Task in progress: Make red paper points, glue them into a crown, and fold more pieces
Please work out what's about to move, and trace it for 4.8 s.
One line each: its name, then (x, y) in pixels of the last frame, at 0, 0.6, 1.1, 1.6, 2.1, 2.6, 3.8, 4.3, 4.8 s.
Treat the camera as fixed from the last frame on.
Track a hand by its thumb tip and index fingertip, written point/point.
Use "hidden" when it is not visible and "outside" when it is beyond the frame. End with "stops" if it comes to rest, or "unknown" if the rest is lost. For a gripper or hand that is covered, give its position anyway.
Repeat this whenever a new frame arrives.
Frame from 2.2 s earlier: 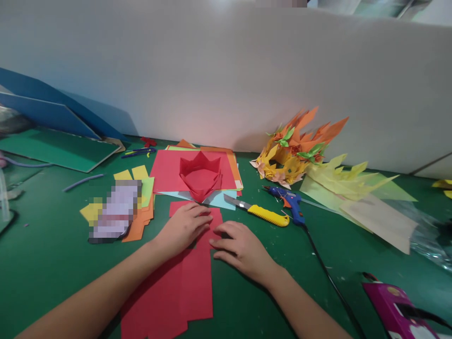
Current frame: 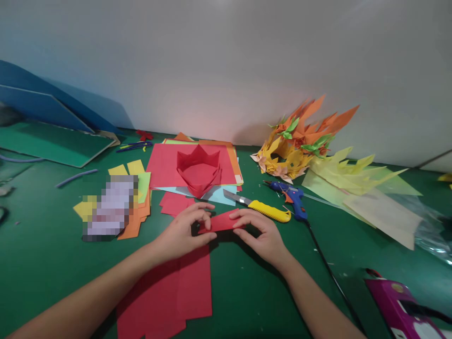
left hand: (213, 234)/(206, 233) (218, 229)/(214, 234) (209, 242)/(206, 240) (214, 229)/(210, 224) (223, 231)/(220, 231) (225, 226)/(214, 226) (223, 228)/(214, 228) (223, 230)/(217, 226) (222, 231)/(213, 227)
right hand: (235, 228)/(235, 231) (231, 222)/(235, 224) (238, 213)/(242, 218) (234, 218)/(238, 221) (230, 224)/(233, 225) (221, 231)/(230, 233) (220, 220)/(230, 229) (222, 219)/(230, 227) (226, 214)/(232, 225)

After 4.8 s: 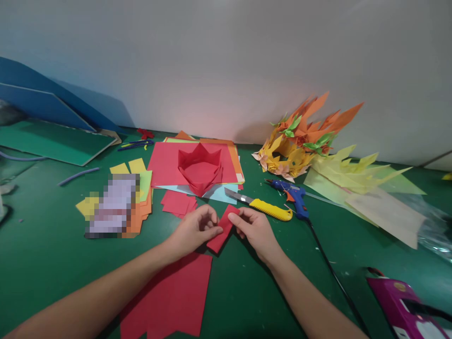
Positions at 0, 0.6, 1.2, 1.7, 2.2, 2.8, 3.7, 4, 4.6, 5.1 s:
left hand: (224, 229)/(214, 225) (222, 229)/(222, 229) (221, 227)/(214, 227) (217, 225)/(218, 229) (217, 225)/(220, 234) (215, 227)/(219, 232) (215, 240)/(217, 234) (213, 240)/(210, 238) (214, 243)/(211, 242) (197, 238)/(208, 254)
right hand: (228, 212)/(234, 223) (228, 213)/(237, 223) (228, 213)/(234, 223) (228, 213)/(231, 220) (226, 214)/(231, 220) (225, 221)/(230, 228) (224, 229)/(229, 236) (233, 211)/(241, 219) (222, 222)/(210, 215) (218, 230)/(207, 218)

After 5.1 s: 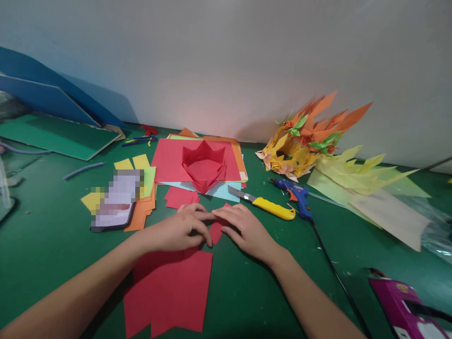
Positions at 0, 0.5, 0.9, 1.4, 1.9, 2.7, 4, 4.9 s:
red paper rectangle for folding: (218, 226) (218, 228) (216, 231) (224, 224) (222, 221) (222, 220) (222, 216) (223, 215)
left hand: (200, 234)/(211, 250) (199, 215)/(207, 223) (211, 229)/(213, 224) (220, 232)/(217, 228) (223, 234)/(220, 225) (220, 241)/(220, 225) (209, 225)/(215, 227) (209, 226)/(212, 228)
right hand: (221, 226)/(210, 215) (220, 228)/(209, 224) (221, 227)/(212, 227) (226, 223)/(222, 228) (225, 224)/(215, 220) (226, 229)/(215, 223) (218, 231)/(219, 235) (222, 228)/(226, 234)

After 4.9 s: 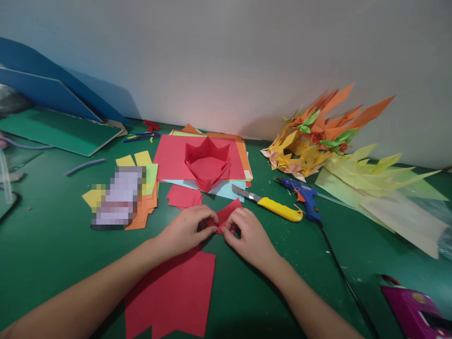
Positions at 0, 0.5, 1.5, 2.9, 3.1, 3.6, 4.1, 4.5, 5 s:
red paper rectangle for folding: (227, 215) (227, 214) (227, 215) (226, 217) (226, 218) (226, 218) (225, 228) (228, 231) (231, 239)
left hand: (212, 226)/(215, 228) (215, 228)/(214, 228) (212, 229)/(214, 228) (203, 234)/(216, 238) (203, 237)/(214, 238) (201, 237)/(214, 239) (201, 229)/(212, 233) (205, 223)/(220, 222) (204, 229)/(217, 231)

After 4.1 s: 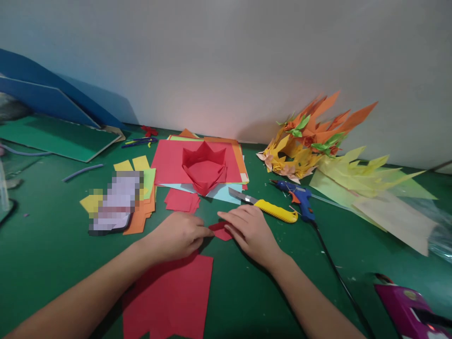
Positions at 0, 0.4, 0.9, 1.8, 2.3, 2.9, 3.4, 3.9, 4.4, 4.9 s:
red paper rectangle for folding: (222, 231) (225, 234) (229, 242) (229, 247) stops
left hand: (200, 232)/(210, 236) (203, 226)/(217, 226) (202, 233)/(215, 234) (205, 232)/(217, 237) (205, 231)/(217, 238) (203, 230)/(215, 238) (206, 232)/(216, 239) (205, 231)/(221, 232) stops
right hand: (227, 224)/(217, 216) (229, 223)/(218, 211) (221, 220)/(215, 213) (224, 225)/(217, 226) (224, 228)/(217, 231) (226, 231)/(216, 232) (225, 231)/(216, 231) (232, 227)/(226, 231) (223, 227)/(223, 225) (227, 224)/(222, 219)

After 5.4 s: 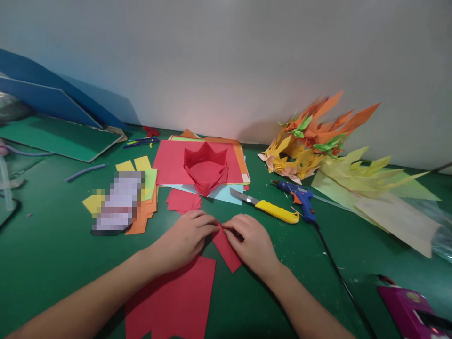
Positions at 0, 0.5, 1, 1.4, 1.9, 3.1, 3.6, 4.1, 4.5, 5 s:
right hand: (226, 227)/(221, 231) (224, 232)/(221, 235) (223, 233)/(221, 236) (223, 233)/(221, 235) (225, 235)/(223, 236) (224, 236)/(222, 236) (225, 236)/(224, 237) (228, 232)/(235, 247) (242, 222)/(249, 243) (223, 232)/(220, 235)

